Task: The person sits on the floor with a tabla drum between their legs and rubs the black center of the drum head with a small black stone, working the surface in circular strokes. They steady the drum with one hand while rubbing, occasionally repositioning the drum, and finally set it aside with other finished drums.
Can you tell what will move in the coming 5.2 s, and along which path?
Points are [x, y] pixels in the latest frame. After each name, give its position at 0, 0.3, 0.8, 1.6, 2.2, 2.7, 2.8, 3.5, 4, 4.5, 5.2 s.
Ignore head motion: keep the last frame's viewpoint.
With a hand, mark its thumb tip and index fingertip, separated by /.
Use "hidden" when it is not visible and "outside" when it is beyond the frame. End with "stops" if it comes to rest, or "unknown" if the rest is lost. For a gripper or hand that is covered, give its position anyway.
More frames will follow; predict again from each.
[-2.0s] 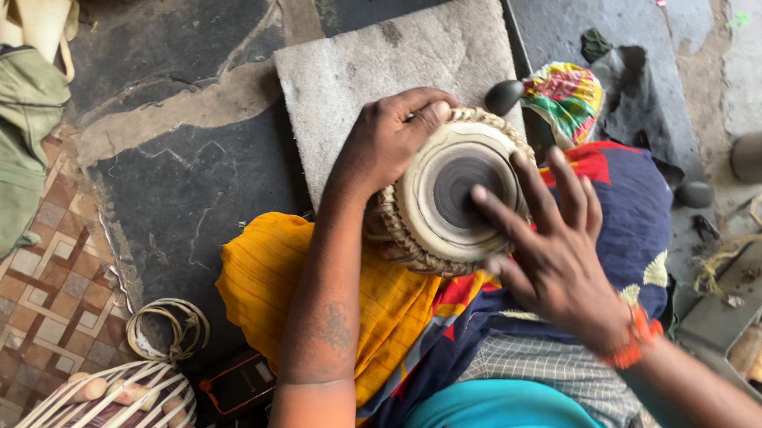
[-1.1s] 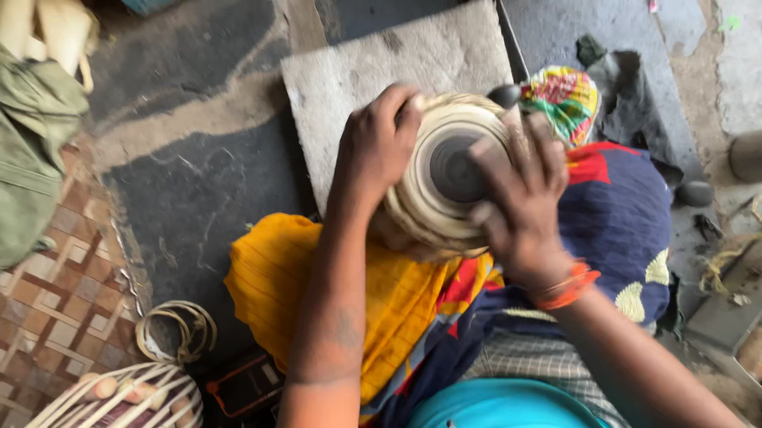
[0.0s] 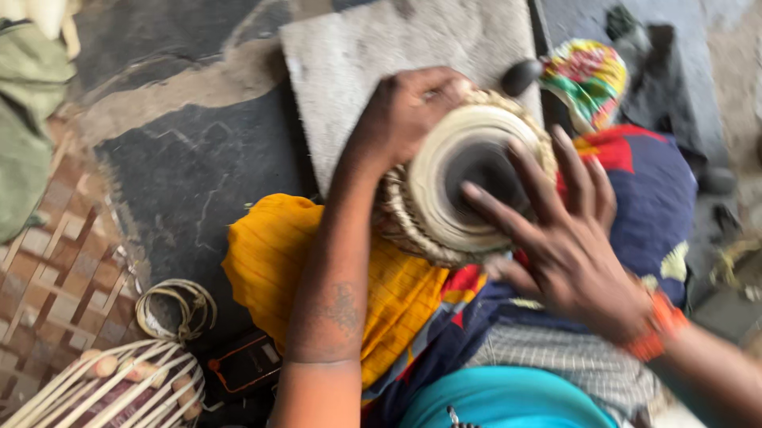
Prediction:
small tabla drum with black center: [474, 178] [472, 178] [465, 164] [472, 192] [470, 182] [483, 184] [481, 185] [479, 183] [476, 171] stops
left hand: [463, 86]/[468, 85] [460, 88]/[464, 91] [429, 77]/[415, 86] [475, 102]/[478, 96] [466, 89]/[463, 81] [482, 89]/[487, 88] [475, 95]/[474, 94] [470, 95]/[466, 96] [487, 87]/[482, 71] [470, 87]/[486, 79] [417, 75]/[395, 86]
right hand: [488, 261]/[476, 186] [484, 252]/[476, 182] [497, 196]/[510, 135] [475, 267]/[472, 196] [467, 267]/[467, 193] [533, 199]/[541, 135] [490, 262]/[484, 188] [483, 263]/[484, 190] [514, 210]/[523, 142] [491, 243]/[491, 172] [541, 165]/[540, 109]

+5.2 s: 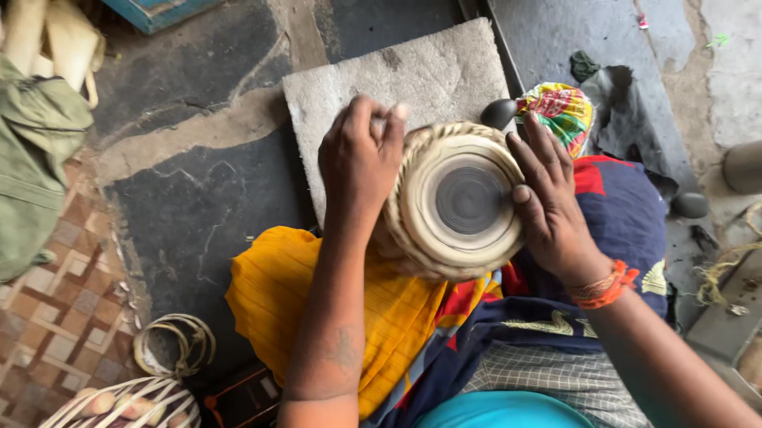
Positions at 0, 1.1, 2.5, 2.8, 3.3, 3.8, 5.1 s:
left hand: [403, 113]/[384, 123] [437, 127]/[438, 124] [441, 133]/[442, 137] [443, 128]/[444, 126] [415, 116]/[406, 129] [452, 130]/[463, 126] [442, 131]/[454, 127]
right hand: [517, 189]/[513, 140] [465, 279]/[461, 211] [470, 288]/[461, 221] [467, 281]/[463, 214] [458, 244]/[458, 189] [491, 250]/[486, 184] [468, 264]/[470, 208]

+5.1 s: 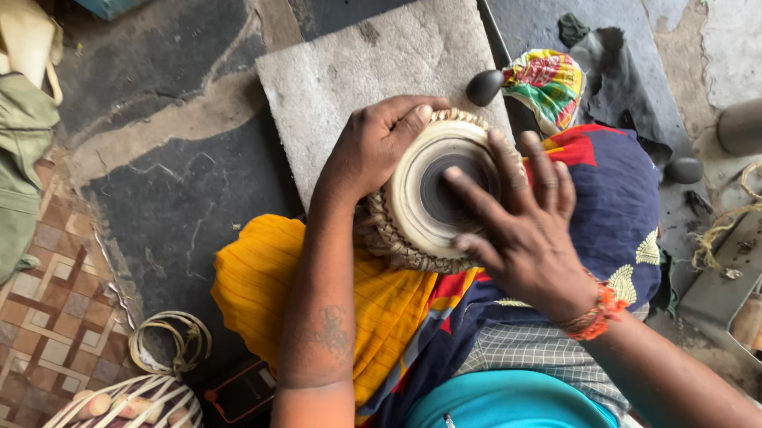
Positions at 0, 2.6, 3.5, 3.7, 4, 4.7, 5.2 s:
small tabla drum with black center: [448, 190] [416, 164] [397, 166] [389, 168] [392, 169] [410, 171] [400, 164]
long metal file with wooden handle: hidden [657, 181] [657, 181] [657, 181] [663, 166] [719, 192] [727, 189]
left hand: [427, 109]/[441, 104] [442, 119]/[430, 73] [454, 142]/[410, 75] [445, 167]/[409, 121] [449, 167]/[422, 118] [453, 145]/[419, 72] [477, 209]/[476, 137]
right hand: [462, 247]/[461, 189] outside [649, 190]/[674, 193] [624, 187]/[651, 185] [614, 185]/[647, 184] [655, 209]/[654, 206] [617, 259]/[622, 221]

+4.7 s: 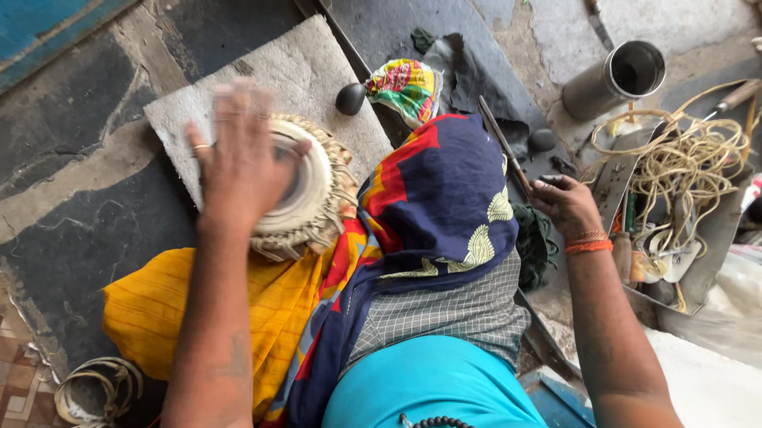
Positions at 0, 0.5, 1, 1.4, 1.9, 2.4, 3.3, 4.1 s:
small tabla drum with black center: [288, 181] [276, 176] [290, 167] [277, 164] [287, 171] [276, 167] [278, 165] [295, 168]
dark green rag: [535, 247] [531, 242] [506, 184] [509, 188] [442, 248] stops
long metal file with wooden handle: [505, 149] [478, 140] stops
left hand: [318, 151]/[276, 95] [356, 203]/[340, 142] [347, 161]/[330, 121] [354, 179]/[312, 132] [303, 160]/[281, 118] [332, 170]/[311, 131] [337, 163]/[313, 105] [336, 158]/[296, 118]
right hand: [539, 179]/[539, 177] [523, 230]/[521, 196] [535, 188]/[553, 154] [517, 200]/[532, 190] [512, 189]/[524, 194] [509, 189]/[522, 186] [508, 214]/[514, 206] [492, 195]/[497, 187]

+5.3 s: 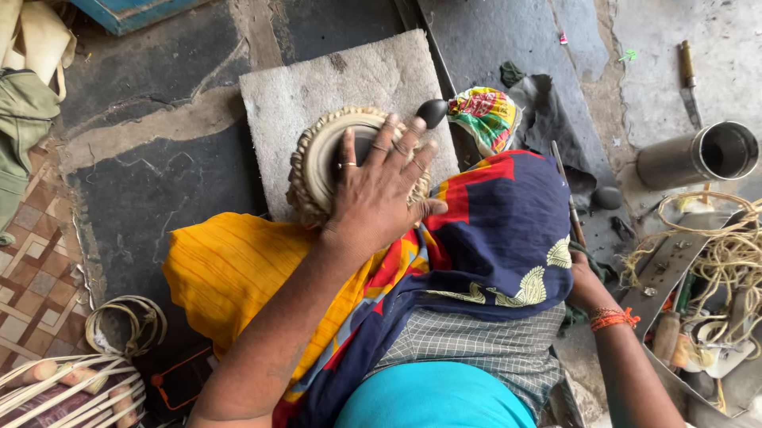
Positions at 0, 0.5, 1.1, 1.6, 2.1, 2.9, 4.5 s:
small tabla drum with black center: [355, 164] [361, 165] [373, 169] [377, 179] [380, 179] [364, 162] [371, 151]
black egg-shaped polishing stone: [431, 113] [431, 113] [431, 113] [431, 113] [429, 116] [538, 201] hidden
left hand: [424, 186]/[403, 129] [422, 160]/[374, 100] [415, 160]/[379, 116] [397, 142]/[362, 104] [405, 138]/[393, 104] [447, 194]/[448, 134] [400, 116]/[387, 55]
right hand: [536, 266]/[536, 247] [547, 276]/[555, 269] [562, 257]/[573, 242] [545, 261]/[541, 239] [427, 110]/[443, 91] [535, 191]/[550, 201] [593, 264]/[632, 196]

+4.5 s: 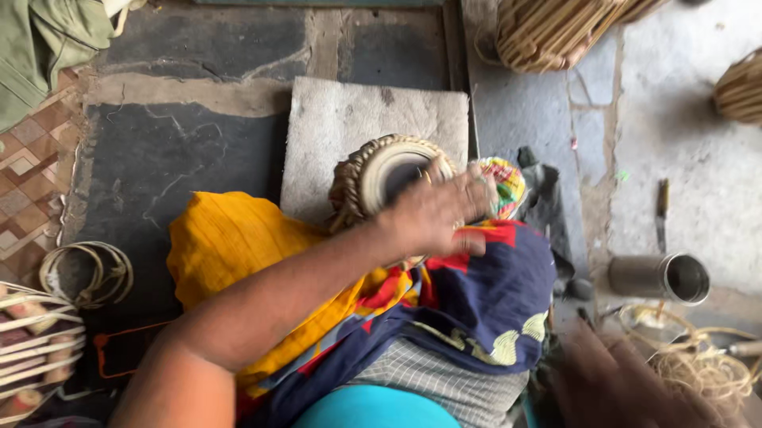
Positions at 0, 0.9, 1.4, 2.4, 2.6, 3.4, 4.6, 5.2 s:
small tabla drum with black center: [395, 184] [392, 185] [419, 198] [424, 210] [424, 206] [419, 212] [424, 206] [425, 206]
black egg-shaped polishing stone: hidden [435, 263] [473, 140] hidden hidden hidden hidden hidden
left hand: [430, 163]/[439, 110] [459, 190]/[467, 146] [384, 147]/[394, 144] [378, 163]/[391, 155] [378, 163]/[392, 154] [375, 161]/[388, 150] stops
right hand: [599, 340]/[643, 293] [415, 258]/[429, 237] [446, 173]/[458, 167] [401, 222]/[406, 201] [394, 236]/[397, 213] [412, 208]/[419, 188] [396, 239]/[405, 218] [411, 228]/[425, 214]

